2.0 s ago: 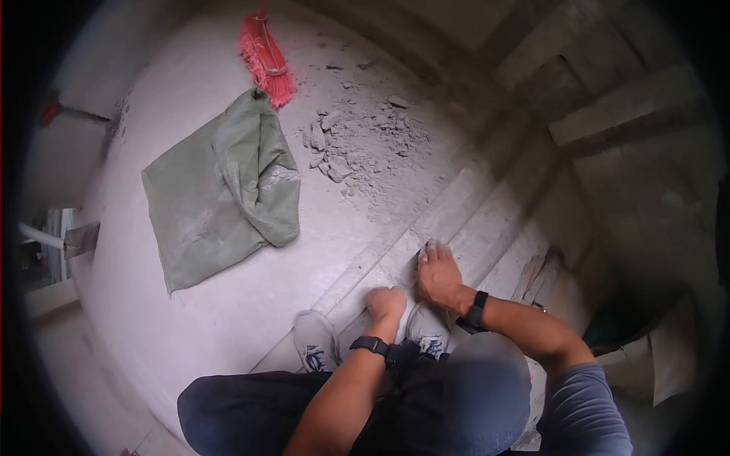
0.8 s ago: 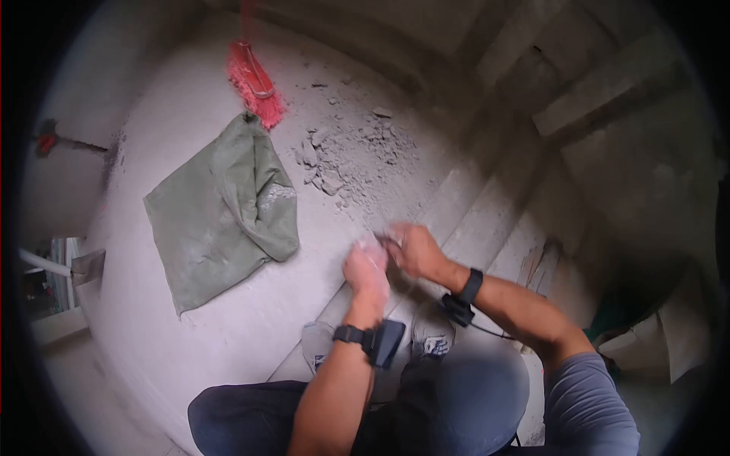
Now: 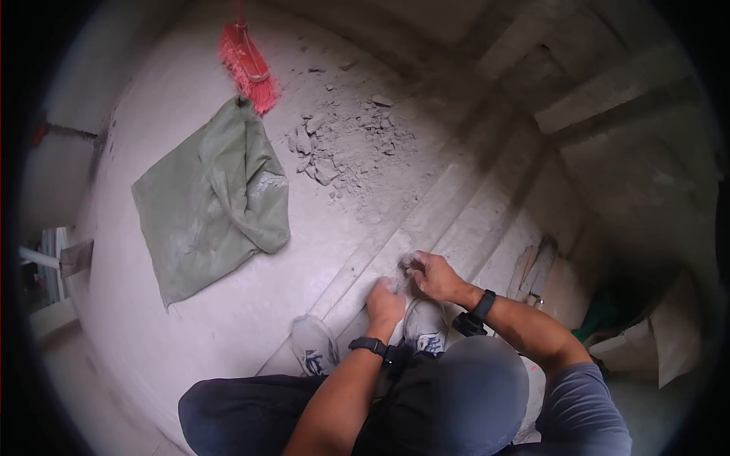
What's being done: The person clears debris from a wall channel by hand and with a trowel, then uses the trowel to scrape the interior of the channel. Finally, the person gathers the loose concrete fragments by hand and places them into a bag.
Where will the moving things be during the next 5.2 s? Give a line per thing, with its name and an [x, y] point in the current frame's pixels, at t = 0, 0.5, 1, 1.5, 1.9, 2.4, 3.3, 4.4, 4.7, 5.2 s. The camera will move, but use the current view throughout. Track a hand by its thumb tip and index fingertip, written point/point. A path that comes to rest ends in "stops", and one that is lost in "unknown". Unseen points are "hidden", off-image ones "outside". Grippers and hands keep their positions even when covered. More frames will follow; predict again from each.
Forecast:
small dark flat scraping shard: [411, 262] [401, 267] [395, 276] [382, 211] [404, 264] [396, 275] [406, 218] [392, 276] [454, 208] [503, 227]
left hand: [404, 292]/[390, 284] [391, 290]/[385, 288] [391, 284]/[392, 281] [365, 230]/[366, 224] [383, 294]/[382, 298] [383, 300]/[379, 294] [376, 240]/[377, 233] [378, 280]/[378, 277] [379, 244]/[376, 235] [390, 296]/[401, 280]
right hand: [415, 275]/[409, 266] [404, 278]/[405, 274] [396, 287]/[397, 282] [384, 228]/[384, 225] [405, 285]/[408, 274] [401, 288]/[400, 284] [404, 234]/[402, 227] [392, 280]/[391, 276] [449, 221]/[451, 200] [500, 245]/[507, 226]

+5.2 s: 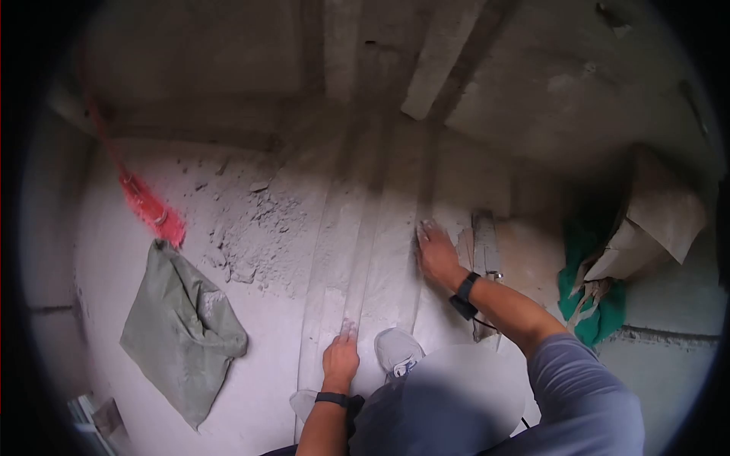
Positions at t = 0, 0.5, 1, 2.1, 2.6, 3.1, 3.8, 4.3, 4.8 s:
metal trowel: [485, 246] [485, 246] [485, 246] [485, 246] [485, 246] [444, 217] [369, 167] [332, 234] [326, 266]
small dark flat scraping shard: [419, 234] [408, 273] [409, 272] [393, 267] hidden hidden hidden hidden hidden
left hand: [350, 347]/[353, 328] [353, 359]/[352, 351] [325, 328]/[326, 327] [333, 375]/[342, 351] [354, 333]/[348, 295] [329, 308]/[311, 268] [314, 331]/[308, 319] [328, 339]/[312, 312] [325, 331]/[308, 310]
right hand: [424, 252]/[421, 231] [410, 283]/[412, 272] [411, 280]/[410, 278] [390, 277]/[391, 259] [481, 290]/[495, 273] [407, 283]/[411, 281] [395, 189]/[398, 182] [358, 259]/[362, 247] [335, 270]/[346, 267]

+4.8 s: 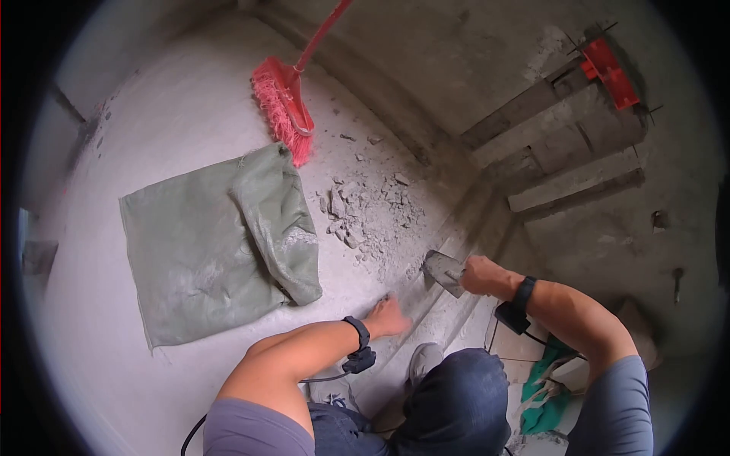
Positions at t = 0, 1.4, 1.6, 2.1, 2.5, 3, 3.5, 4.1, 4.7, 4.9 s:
metal trowel: [446, 272] [446, 289] [443, 286] [439, 289] [452, 281] [427, 313] [423, 315] [442, 301] [433, 299] [432, 302]
left hand: [408, 321]/[390, 298] [398, 333]/[392, 299] [401, 332]/[393, 296] [396, 334]/[394, 297] [393, 335]/[390, 306] [379, 340]/[382, 313] [388, 333]/[396, 300] [378, 315]/[389, 283] [383, 321]/[401, 287] [384, 319]/[404, 286]
right hand: [467, 278]/[470, 280] [468, 298]/[472, 294] [465, 294]/[472, 294] [466, 310]/[469, 306] [479, 301]/[486, 298] [449, 327]/[456, 325] [442, 338]/[447, 334] [464, 320]/[471, 318] [453, 319]/[458, 316] [451, 327]/[456, 323]

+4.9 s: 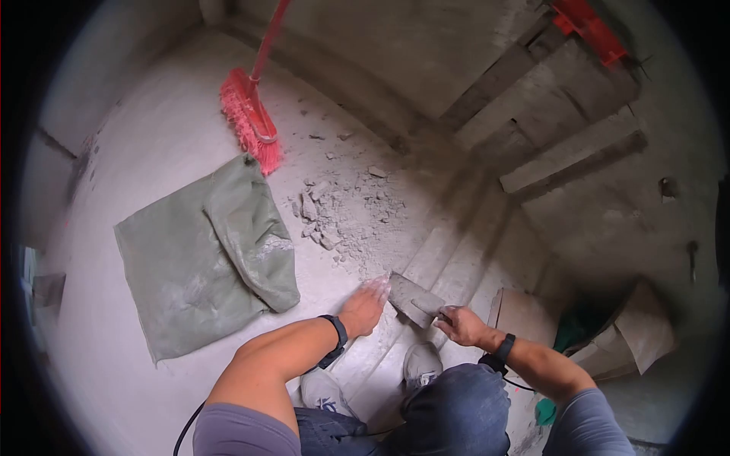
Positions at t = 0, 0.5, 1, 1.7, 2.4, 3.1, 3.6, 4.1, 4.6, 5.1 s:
metal trowel: [414, 300] [437, 255] [450, 231] [425, 247] [418, 282] [419, 288] [417, 289] [427, 271] [410, 299] [410, 303]
left hand: [368, 320]/[386, 285] [359, 289]/[370, 257] [372, 329]/[375, 306] [371, 342]/[371, 309] [369, 349]/[365, 312] [365, 344]/[366, 311] stops
right hand: [437, 325]/[443, 320] [465, 277]/[470, 269] [471, 246]/[472, 244] [451, 261]/[453, 260] [443, 296]/[449, 289] [446, 307]/[452, 299] [443, 314]/[447, 308] [460, 300]/[463, 290] [435, 321]/[443, 314] [440, 326]/[441, 315]

